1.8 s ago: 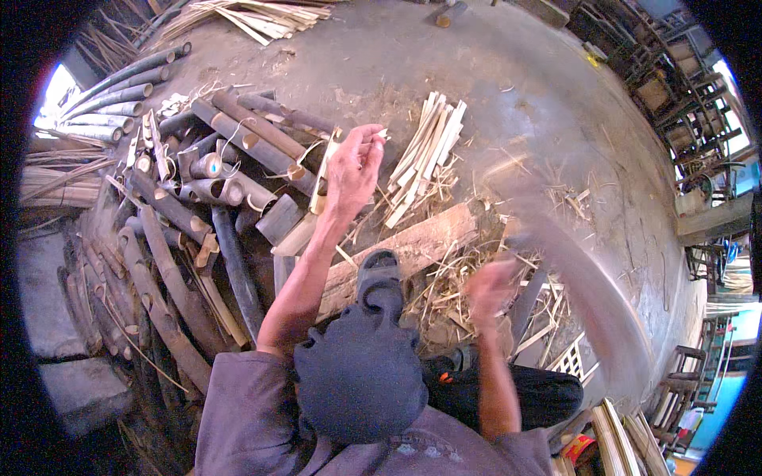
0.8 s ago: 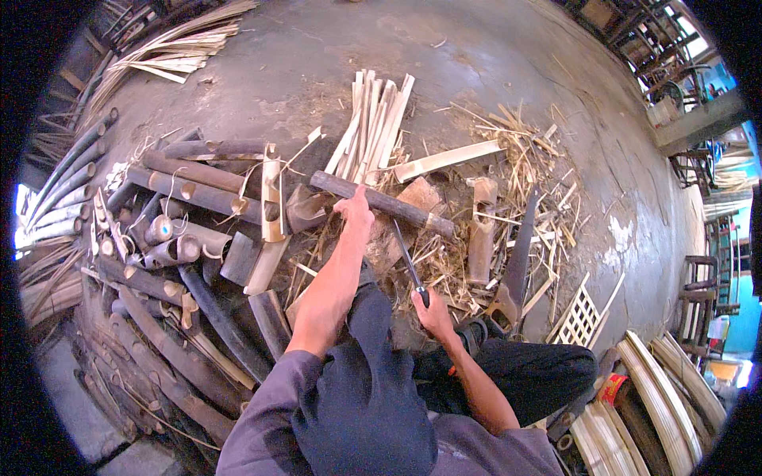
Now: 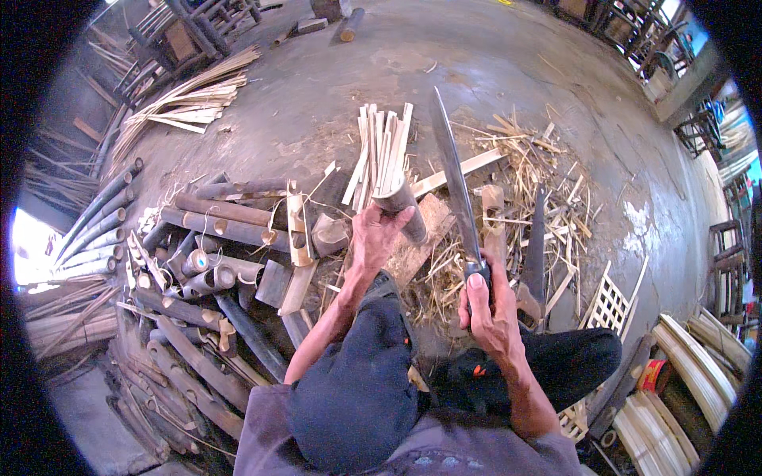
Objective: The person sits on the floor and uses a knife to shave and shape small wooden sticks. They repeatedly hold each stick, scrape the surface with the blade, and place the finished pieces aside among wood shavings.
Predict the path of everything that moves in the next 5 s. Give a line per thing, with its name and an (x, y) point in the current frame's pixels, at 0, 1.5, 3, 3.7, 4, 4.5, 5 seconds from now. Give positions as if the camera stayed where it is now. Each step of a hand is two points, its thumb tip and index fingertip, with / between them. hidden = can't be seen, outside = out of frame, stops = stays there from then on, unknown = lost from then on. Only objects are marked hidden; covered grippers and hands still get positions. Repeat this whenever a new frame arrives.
long knife with black handle: (458, 190) (461, 185) (436, 196) (439, 205) (440, 203) (438, 215) (445, 205)
dark-skinned bamboo piece: (402, 208) (416, 215) (421, 234) (425, 235) (429, 229) stops
left hand: (410, 212)/(399, 200) (428, 223)/(415, 214) (429, 239)/(427, 225) (425, 233)/(424, 221) (433, 238)/(425, 216) (433, 247)/(431, 232) (434, 245)/(433, 230)
right hand: (473, 277)/(469, 261) (475, 283)/(477, 257) (463, 284)/(462, 262) (468, 282)/(463, 260) (466, 282)/(466, 259) (487, 275)/(481, 251) (463, 286)/(471, 261)

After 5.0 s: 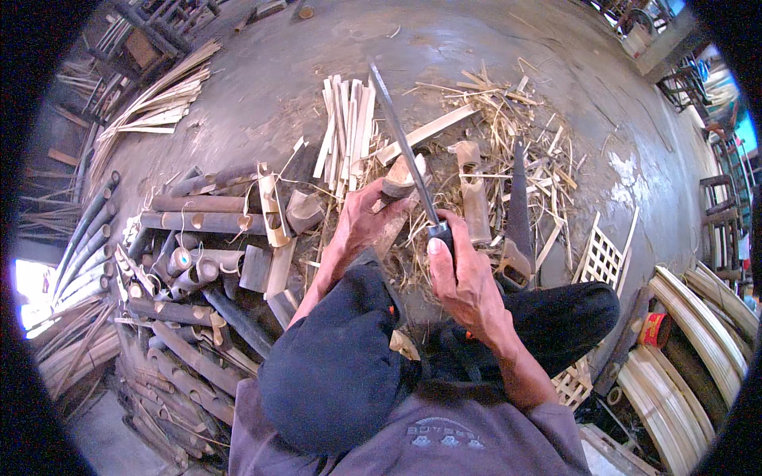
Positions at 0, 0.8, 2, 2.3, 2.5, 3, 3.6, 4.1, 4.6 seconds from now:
long knife with black handle: (407, 161) (403, 155) (427, 168) (457, 168) (416, 220) (413, 181) (388, 162) (389, 172) (404, 160)
dark-skinned bamboo piece: (399, 186) (390, 188) (421, 152) (418, 127) (378, 150) (364, 185) (380, 192) (385, 198) (401, 196)
left hand: (406, 205)/(403, 189) (410, 199)/(404, 188) (441, 138)/(427, 129) (433, 127)/(423, 123) (386, 113)/(377, 115) (353, 166)/(347, 156) (393, 194)/(387, 187) (394, 200)/(389, 182) (280, 30)/(270, 3)
right hand: (435, 244)/(443, 217) (446, 237)/(444, 217) (427, 212)/(434, 195) (475, 218)/(483, 201) (441, 254)/(447, 244) (431, 239)/(440, 218) (428, 244)/(429, 214) (440, 245)/(435, 214) (439, 238)/(443, 207)

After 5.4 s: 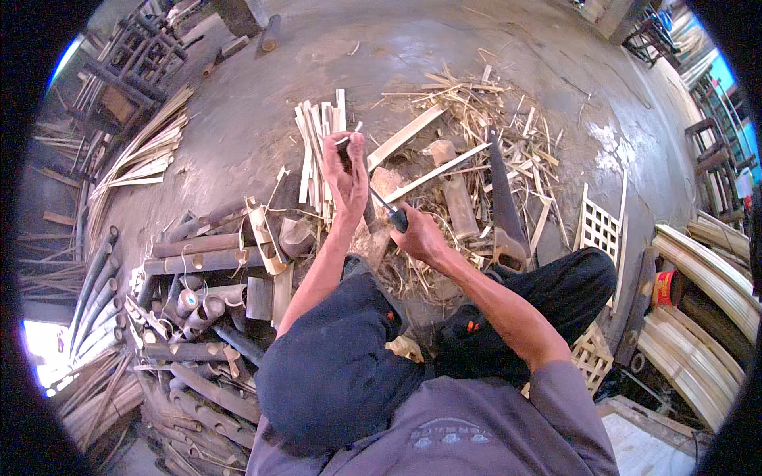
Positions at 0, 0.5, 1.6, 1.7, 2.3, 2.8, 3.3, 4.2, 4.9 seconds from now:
long knife with black handle: (383, 202) (389, 204) (354, 267) (385, 264) (314, 235) (358, 264) (368, 230) (375, 247) (383, 237)
dark-skinned bamboo piece: (346, 149) (349, 144) (314, 220) (314, 221) (319, 212) (317, 220) (323, 217) (329, 214) (311, 219)
left hand: (357, 135)/(354, 137) (361, 130)/(361, 139) (240, 218)/(265, 217) (238, 217)/(264, 217) (247, 217)/(264, 226) (247, 219)/(266, 226) (255, 218)/(280, 228) (261, 213)/(282, 222) (328, 210)/(322, 202)
right hand: (393, 233)/(397, 214) (405, 228)/(409, 206) (376, 279)/(380, 269) (388, 278)/(392, 269) (353, 280)/(357, 263) (366, 273)/(372, 258) (385, 267)/(390, 256) (376, 269)/(382, 259) (393, 268)/(400, 256)

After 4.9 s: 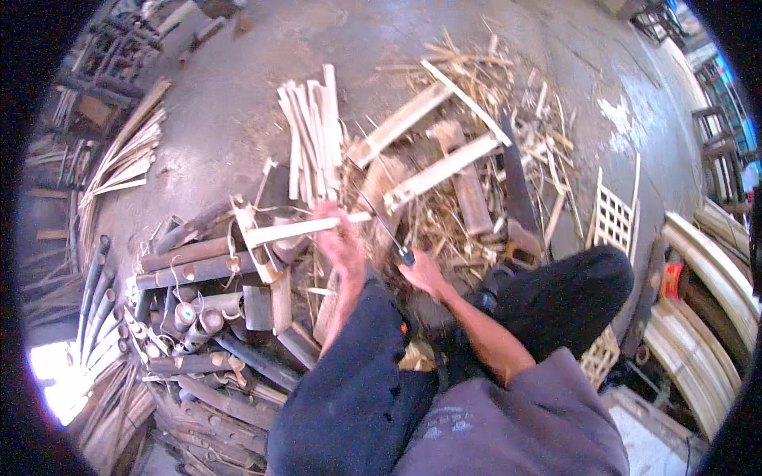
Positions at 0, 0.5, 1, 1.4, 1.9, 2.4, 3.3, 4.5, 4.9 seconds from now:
long knife with black handle: (387, 232) (311, 239) (318, 248) (450, 141) (445, 144) (332, 241) (382, 247) (373, 271) (378, 256)
dark-skinned bamboo piece: (307, 227) (308, 233) (320, 230) (314, 251) (335, 244) (320, 227) (278, 238) (312, 274) (302, 262)
left hand: (326, 217)/(318, 207) (317, 263)/(319, 252) (322, 272)/(332, 258) (328, 303)/(319, 277) (339, 315)/(340, 288) (311, 272)/(329, 262) (214, 231)/(224, 220) (256, 290)/(274, 285) (249, 269)/(268, 271)
right hand: (399, 266)/(407, 251) (371, 244)/(371, 228) (383, 240)/(390, 226) (436, 153)/(447, 139) (436, 152)/(444, 143) (400, 228)/(401, 217) (392, 270)/(401, 265) (387, 286)/(393, 287) (391, 274)/(400, 274)

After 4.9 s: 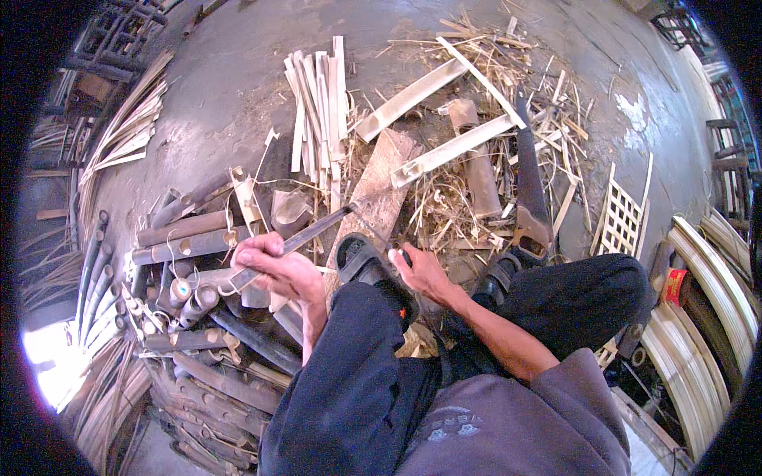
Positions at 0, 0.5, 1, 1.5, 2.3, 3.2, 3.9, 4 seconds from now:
long knife with black handle: (379, 234) (389, 203) (436, 103) (403, 156) (360, 169) (364, 177) (344, 151) (335, 146)
dark-skinned bamboo piece: (295, 243) (285, 183) (278, 183) (294, 172) (379, 206) (380, 205) (374, 205) (370, 207)
left hand: (238, 250)/(259, 252) (293, 201)/(292, 189) (313, 229)/(315, 214) (301, 160)/(296, 146) (383, 212)/(381, 199) (383, 214)/(383, 190) (381, 209)/(382, 200) (381, 209)/(379, 201)
right hand: (391, 255)/(401, 254) (402, 233)/(416, 227) (446, 160)/(451, 169) (423, 235)/(417, 185) (412, 232)/(399, 276) (412, 244)/(387, 231) (393, 263)/(382, 215) (392, 266)/(379, 213)

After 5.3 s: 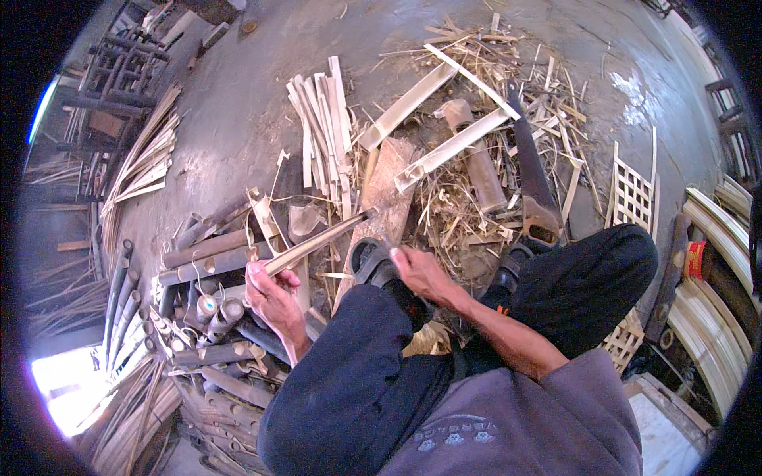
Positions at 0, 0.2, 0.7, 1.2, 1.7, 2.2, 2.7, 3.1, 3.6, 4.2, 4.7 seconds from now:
long knife with black handle: (379, 232) (339, 276) (385, 237) (397, 236) (409, 225) (405, 164) (368, 175) (368, 181) (371, 177) (378, 158) (381, 145)
dark-skinned bamboo piece: (316, 243) (319, 244) (316, 249) (317, 248) (315, 232) (334, 194) (386, 198) (391, 196) (391, 199) (400, 192) (409, 192)
left hand: (249, 263)/(275, 265) (253, 270)/(278, 272) (247, 276)/(271, 279) (245, 278)/(267, 277) (235, 257)/(258, 245) (310, 207)/(342, 176) (373, 194)/(394, 199) (373, 197)/(396, 172) (380, 194)/(400, 194) (387, 190)/(402, 205) (392, 188)/(402, 203)
right hand: (392, 251)/(398, 258) (363, 281)/(364, 280) (396, 254)/(401, 266) (408, 252)/(418, 257) (419, 246)/(427, 252) (428, 214)/(422, 181) (410, 214)/(408, 263) (409, 219)/(412, 266) (407, 231)/(394, 203) (417, 240)/(413, 197) (425, 243)/(418, 195)

